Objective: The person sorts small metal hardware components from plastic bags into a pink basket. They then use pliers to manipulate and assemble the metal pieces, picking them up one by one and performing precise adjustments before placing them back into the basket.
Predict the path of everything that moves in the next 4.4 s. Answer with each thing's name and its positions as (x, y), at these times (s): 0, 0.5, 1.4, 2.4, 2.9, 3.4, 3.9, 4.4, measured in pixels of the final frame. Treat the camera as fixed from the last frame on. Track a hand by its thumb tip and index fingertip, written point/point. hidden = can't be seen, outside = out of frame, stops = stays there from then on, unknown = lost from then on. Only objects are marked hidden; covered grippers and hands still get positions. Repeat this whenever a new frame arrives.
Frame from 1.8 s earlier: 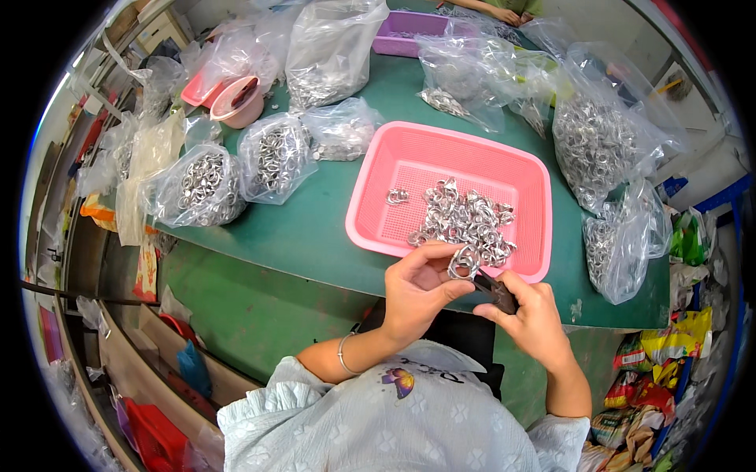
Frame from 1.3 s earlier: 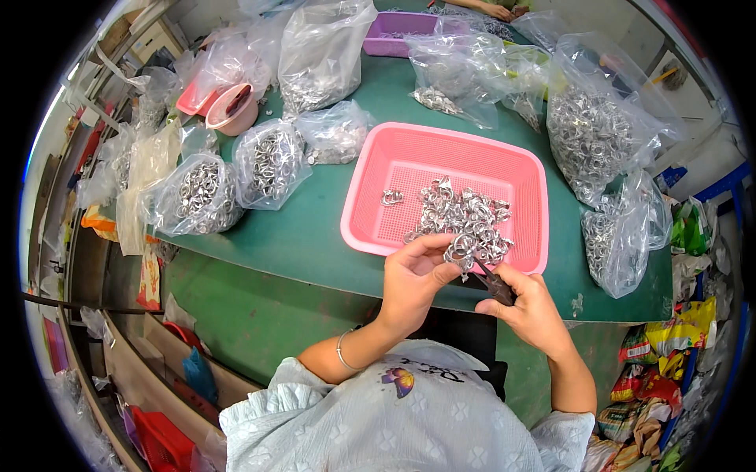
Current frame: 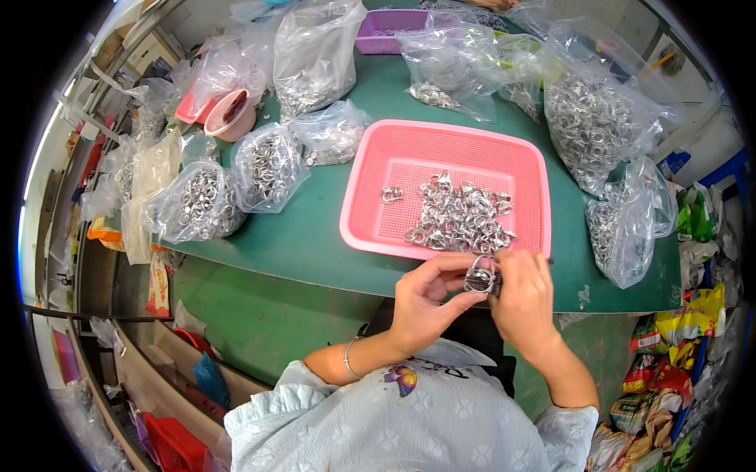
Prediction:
black-handled pliers: (497, 283) (492, 281) (476, 278) (486, 256) (478, 259) (476, 241) (576, 203) hidden
cluster of silver metal rings: (480, 276) (472, 279) (448, 265) (452, 253) (448, 250) (443, 232) (409, 214) (444, 243)
left hand: (480, 297)/(478, 260) (471, 295)/(466, 263) (450, 288)/(442, 252) (455, 276)/(447, 239) (451, 270)/(444, 234) (444, 249)/(432, 210) (413, 229)/(404, 192) (444, 262)/(440, 219)
right hand: (501, 278)/(500, 258) (482, 260)/(489, 249) (479, 272)/(490, 270) (490, 241)/(502, 238) (475, 250)/(489, 253) (480, 234)/(491, 236) (560, 200)/(580, 205) (526, 208)/(516, 202)

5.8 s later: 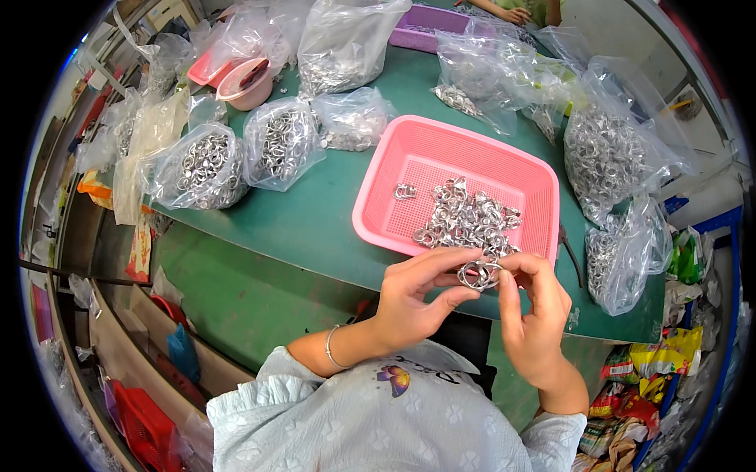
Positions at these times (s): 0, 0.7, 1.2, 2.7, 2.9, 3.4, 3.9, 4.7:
cluster of silver metal rings: (478, 274) (477, 279) (472, 288) (476, 283) (478, 289) (454, 242) (443, 249) (421, 235)
single silver metal ring: hidden hidden hidden hidden hidden (519, 258) (503, 245) (639, 124)
left hand: (471, 291)/(476, 249) (475, 299)/(476, 256) (469, 300)/(470, 263) (470, 299)/(468, 260) (473, 300)/(467, 267) (454, 259)/(454, 224) (432, 236)/(454, 239) (433, 241)/(434, 218)
right hand: (503, 273)/(503, 263) (497, 275)/(495, 264) (490, 282)/(492, 275) (493, 287)/(505, 300) (494, 289)/(511, 303) (521, 254)/(530, 270) (502, 234)/(486, 229) (638, 127)/(627, 108)

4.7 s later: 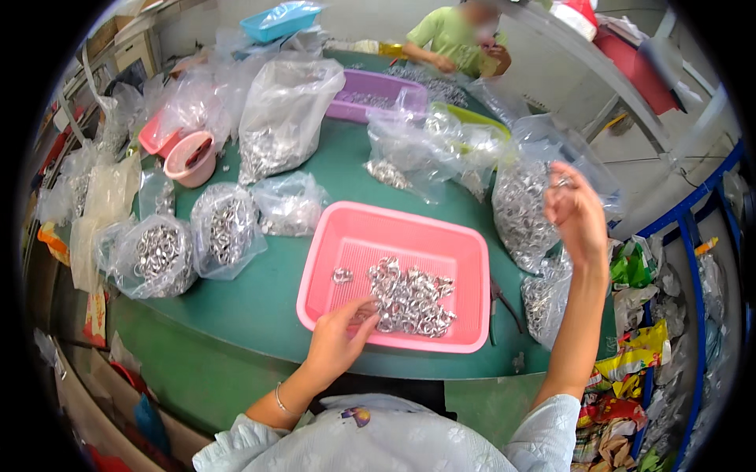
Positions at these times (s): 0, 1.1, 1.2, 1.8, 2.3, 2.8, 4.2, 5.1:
cluster of silver metal rings: (343, 275) (343, 275) (343, 275) (355, 259) (388, 300) (394, 297) (415, 298) (399, 296)
left hand: (371, 321)/(371, 300) (177, 253)/(172, 248) (147, 257)/(141, 243) (331, 299)/(329, 279) (388, 312)/(389, 287) (385, 307)/(385, 285) (413, 317)/(418, 281) (401, 300)/(405, 277)
right hand: (560, 186)/(550, 167) (424, 324)/(411, 315) (425, 311)/(415, 302) (366, 271)/(364, 256) (407, 298)/(395, 289) (410, 312)/(408, 293) (422, 299)/(418, 302) (491, 314)/(512, 300)

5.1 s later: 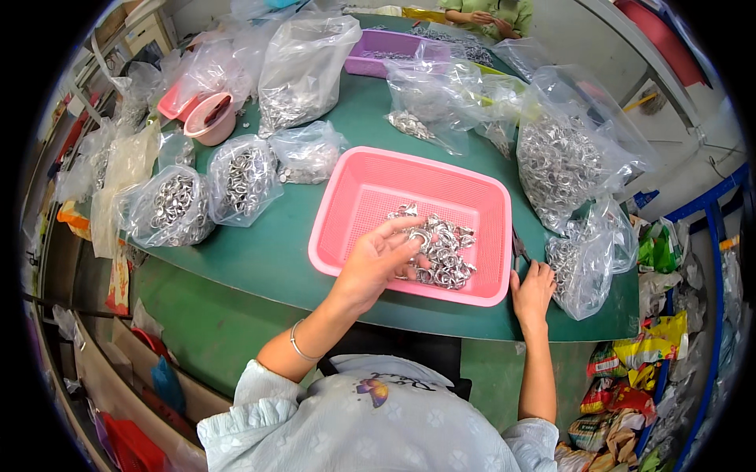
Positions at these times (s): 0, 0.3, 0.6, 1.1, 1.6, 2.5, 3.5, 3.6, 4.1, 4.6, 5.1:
black-handled pliers: (520, 251) (543, 263) (541, 273) (478, 302) (474, 306) (471, 304) (464, 303) (466, 302) (465, 302) (463, 302) (464, 289)
cluster of silver metal rings: (415, 238) (417, 247) (418, 253) (429, 267) (437, 272) (442, 281) stops
left hand: (417, 244)/(423, 222) (423, 259)/(427, 223) (426, 268)/(429, 228) (435, 283)/(435, 242) (432, 282)/(437, 247) (435, 297)/(441, 257) (442, 306)/(444, 272) (444, 307)/(446, 266) (451, 316)/(462, 268) (448, 311)/(459, 276) (454, 305)/(455, 272)
right hand: (514, 276)/(537, 262) (536, 273)/(546, 261) (522, 302)/(526, 276) (466, 311)/(487, 301) (457, 309)/(476, 279) (462, 312)/(479, 279) (467, 309)/(470, 281) (469, 308)/(470, 283) (464, 308)/(471, 287) (465, 305)/(471, 293) (456, 296)/(469, 291)

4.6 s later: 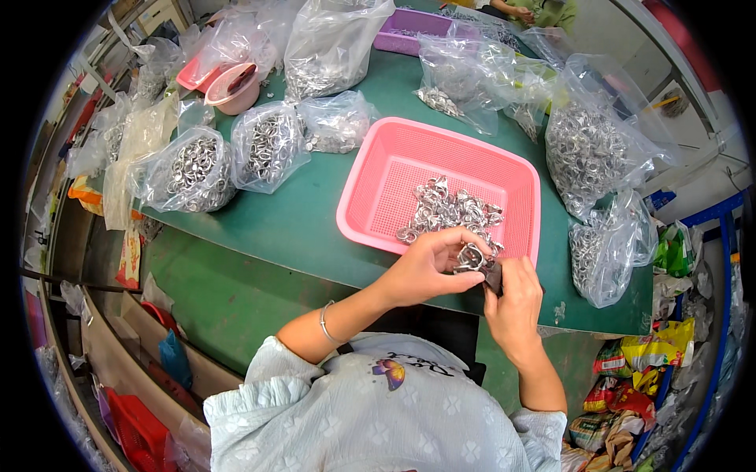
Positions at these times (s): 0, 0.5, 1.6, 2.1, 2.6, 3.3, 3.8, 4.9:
black-handled pliers: (493, 276) (493, 264) (503, 241) (511, 230) (509, 227) (515, 215) (516, 224) (547, 231)
cluster of silver metal rings: (471, 257) (473, 256) (479, 235) (487, 221) (484, 219) (492, 204) (497, 216) (460, 221)
left hand: (477, 285)/(490, 249) (483, 279)/(486, 246) (488, 258)/(487, 212) (494, 241)/(493, 206) (492, 238)/(491, 209) (501, 226)/(500, 194) (500, 237)/(505, 202) (467, 247)/(463, 202)
right hand: (492, 281)/(499, 269) (483, 271)/(496, 267) (492, 238)/(504, 237) (506, 233)/(513, 222) (503, 230)/(512, 225) (513, 216)/(522, 216) (519, 221)/(527, 224) (467, 245)/(466, 241)

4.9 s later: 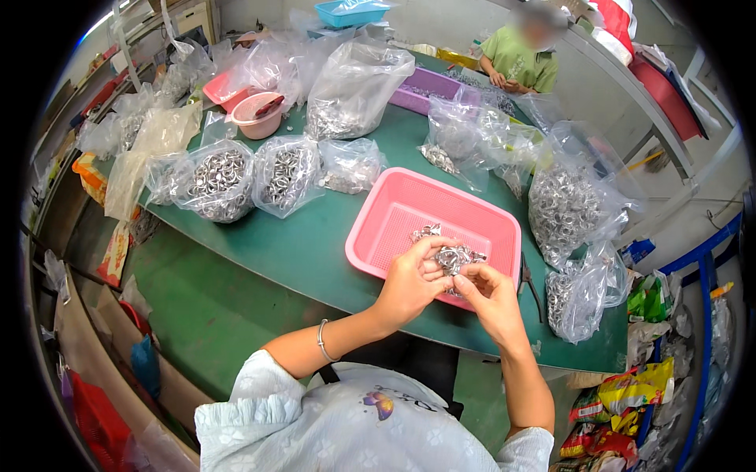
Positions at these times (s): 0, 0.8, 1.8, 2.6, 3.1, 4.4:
cluster of silver metal rings: (452, 260) (454, 284) (453, 304) (443, 308) stops
left hand: (457, 281)/(456, 244) (448, 291)/(451, 265) (445, 293)/(458, 290) (436, 284)/(453, 300) (434, 281)/(449, 301) (438, 281)/(439, 300)
right hand: (457, 280)/(456, 278) (463, 297)/(463, 288) (471, 303)/(475, 296) (459, 309)/(459, 299) stops

